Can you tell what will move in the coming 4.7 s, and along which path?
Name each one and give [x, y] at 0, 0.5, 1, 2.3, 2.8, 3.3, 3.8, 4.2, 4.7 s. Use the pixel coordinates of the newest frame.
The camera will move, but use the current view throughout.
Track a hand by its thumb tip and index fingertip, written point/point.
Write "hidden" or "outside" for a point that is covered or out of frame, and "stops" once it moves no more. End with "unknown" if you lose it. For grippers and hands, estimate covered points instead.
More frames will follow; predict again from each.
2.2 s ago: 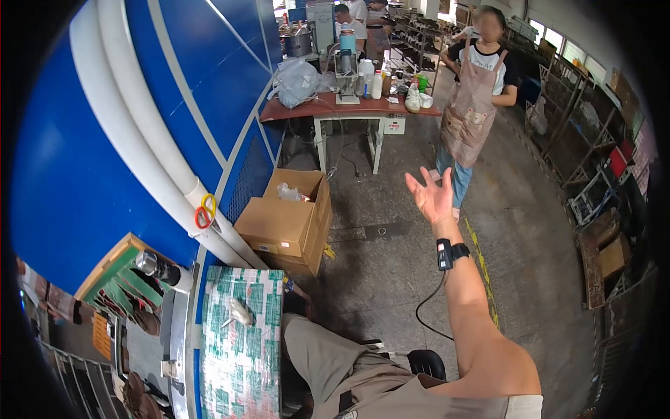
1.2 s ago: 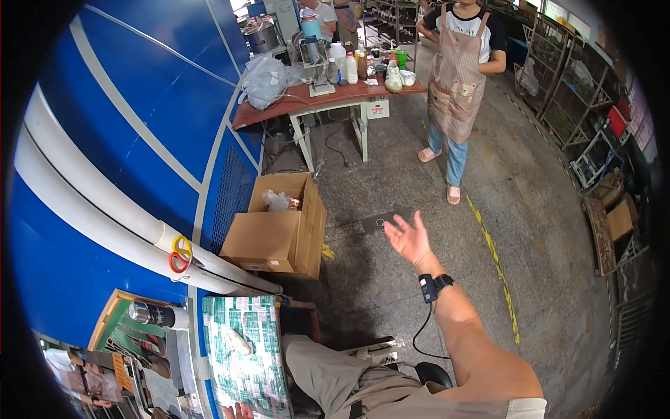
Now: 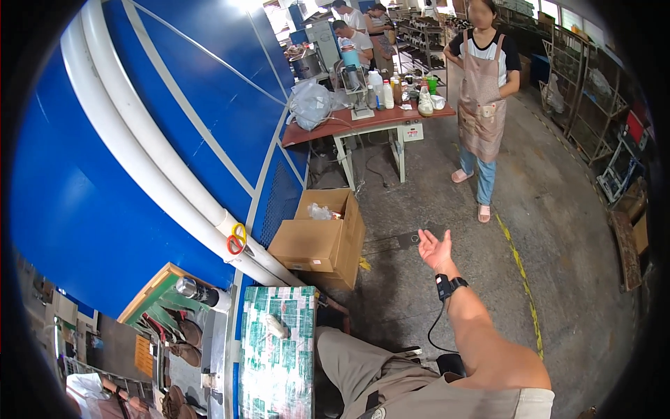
brown lace-up shoe with green last: [185, 353] [185, 353] [185, 353] [185, 353] [225, 402] outside outside outside [288, 418]
brown lace-up shoe with green last: [188, 330] [188, 330] hidden [181, 332] [254, 366] [264, 374] stops
left hand: [238, 417]/[246, 408] [268, 412]/[276, 404] outside outside [240, 407]/outside outside outside [283, 417]/[253, 417] outside
right hand: [450, 230]/[425, 231] [391, 342]/[396, 348] [392, 332]/[393, 331] [179, 332]/[189, 326] [278, 374]/[264, 349] [278, 415]/[262, 402] outside outside [290, 416]/[283, 417]

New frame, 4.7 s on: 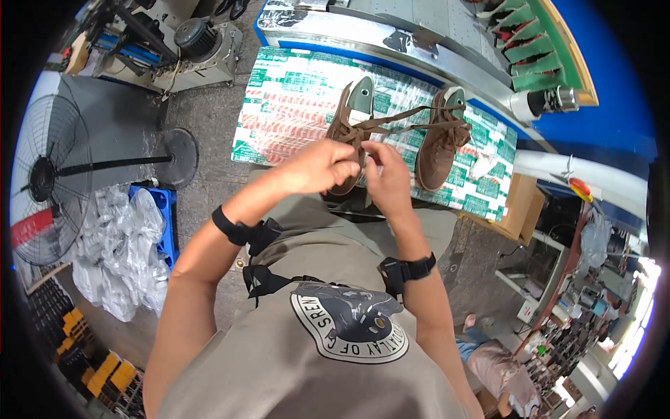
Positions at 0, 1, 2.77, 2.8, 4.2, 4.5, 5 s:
brown lace-up shoe with green last: [349, 136] [344, 136] [348, 138] [349, 138] [339, 135] stops
left hand: [357, 168]/[348, 176] [341, 132]/[336, 129] [335, 123]/[336, 118] [335, 122]/[335, 118] [337, 86]/[338, 93] [335, 62]/[337, 75] [342, 125]/[333, 98]
right hand: [369, 158]/[366, 145] [360, 130]/[363, 137] [399, 194]/[400, 199] [396, 200]/[399, 203] [439, 153]/[432, 155] [512, 120]/[505, 110] [473, 157]/[484, 152]

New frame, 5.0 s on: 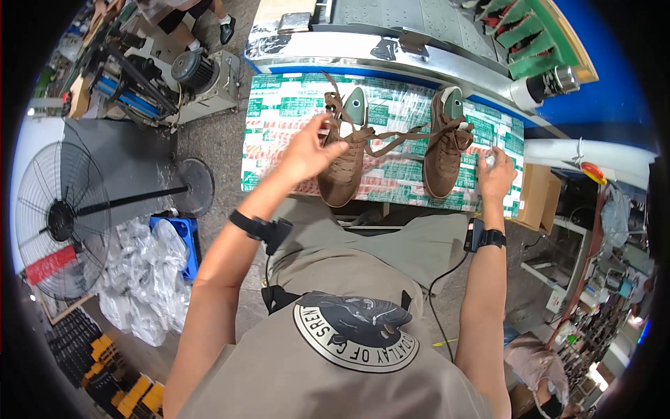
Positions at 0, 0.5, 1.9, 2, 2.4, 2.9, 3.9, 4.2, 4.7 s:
brown lace-up shoe with green last: [344, 149] [355, 153] [351, 157] [353, 162] [350, 153] stops
lacing hook with white wrapped handle: [490, 159] [479, 207] [508, 133] [507, 126] [527, 160] [360, 192] [378, 230] [378, 217] [367, 214]
left hand: [343, 144]/[330, 117] [339, 156]/[327, 147] [377, 132]/[375, 99] [398, 135]/[403, 112] [232, 53]/[211, 46] [355, 107]/[347, 91] [359, 113]/[343, 90] stops
right hand: [481, 155]/[492, 148] [489, 197]/[489, 190] [549, 133]/[510, 92] [560, 124]/[507, 71] [543, 141]/[524, 130] [348, 196]/[354, 150] [367, 223]/[379, 177] [361, 223]/[375, 178] [355, 221]/[369, 174]

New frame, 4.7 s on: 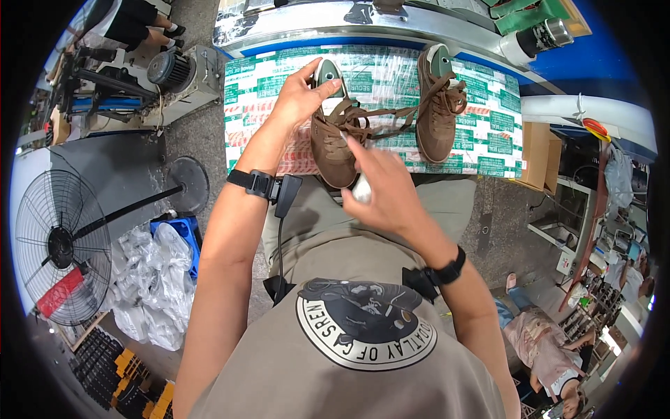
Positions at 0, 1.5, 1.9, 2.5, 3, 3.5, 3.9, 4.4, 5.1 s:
brown lace-up shoe with green last: [335, 126] [334, 125] [334, 126] [334, 128] [265, 109] [272, 107] stops
brown lace-up shoe with green last: [439, 105] [439, 105] [439, 105] [439, 105] [436, 93] [412, 134] [432, 139] [430, 140] [411, 133]
lacing hook with white wrapped handle: [361, 188] [343, 175] [343, 179] [462, 154] [492, 150] stops
left hand: [341, 85]/[321, 62] [337, 87]/[321, 67] [338, 88]/[323, 67] [351, 133]/[307, 95] [266, 103]/[239, 76] [393, 119]/[395, 102] [417, 290]/[418, 291] [394, 127]/[399, 117] [385, 129]/[392, 122]
right hand: [350, 196]/[359, 144] [336, 179]/[335, 133] [336, 183]/[337, 137] [445, 150]/[476, 119] [413, 118]/[451, 101] [431, 145]/[438, 131] [416, 139]/[418, 125] [475, 132]/[451, 135] [405, 140]/[412, 134]

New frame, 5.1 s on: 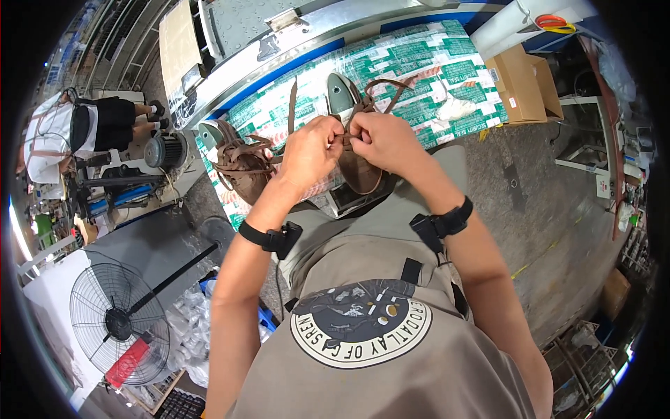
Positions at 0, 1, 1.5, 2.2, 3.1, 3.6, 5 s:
lacing hook with white wrapped handle: [454, 108] [457, 117] [377, 153] [366, 223] [390, 178] [373, 187] [406, 139]
left hand: [335, 140]/[337, 131] [341, 104]/[326, 84] [344, 93]/[333, 95] [350, 93]/[335, 94] [356, 95]/[343, 94] [351, 95]/[341, 93] [358, 175]/[344, 147]
right hand: [356, 141]/[361, 133] [458, 125]/[459, 107] [370, 166]/[368, 136] [363, 233]/[345, 192] [381, 186]/[380, 140] [367, 192]/[362, 144] [411, 139]/[401, 121]

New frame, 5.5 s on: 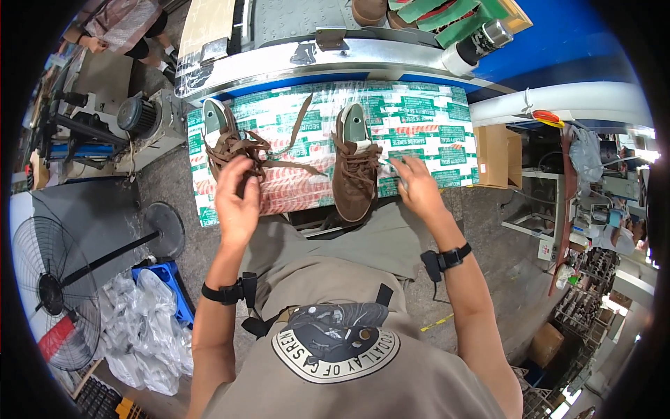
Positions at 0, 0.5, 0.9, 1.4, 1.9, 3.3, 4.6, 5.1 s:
brown lace-up shoe with green last: [230, 149] [227, 154] [233, 149] [227, 166] [195, 33] hidden hidden hidden
brown lace-up shoe with green last: [355, 164] [355, 164] [356, 159] [225, 3] [224, 6] hidden hidden hidden
lacing hook with white wrapped handle: [401, 178] [417, 169] [430, 162] stops
brown lace-up shoe with green last: [368, 12] [368, 12] [368, 12] [368, 12] [351, 9] [272, 142] [270, 149] [272, 150]
brown lace-up shoe with green last: [400, 18] [400, 18] [400, 18] [400, 18] hidden outside [360, 137] [360, 137]
left hand: [250, 180]/[245, 162] [241, 169]/[209, 151] [253, 166]/[213, 147] [225, 181]/[220, 157] [211, 47]/[184, 45] [284, 131]/[229, 116] [264, 175]/[267, 171] [256, 174]/[256, 175]
right hand: [404, 180]/[399, 161] [383, 157]/[418, 127] [347, 163]/[361, 137] [231, 10]/outside outside outside/[408, 4] [289, 184]/[279, 160] [276, 173]/[279, 180]

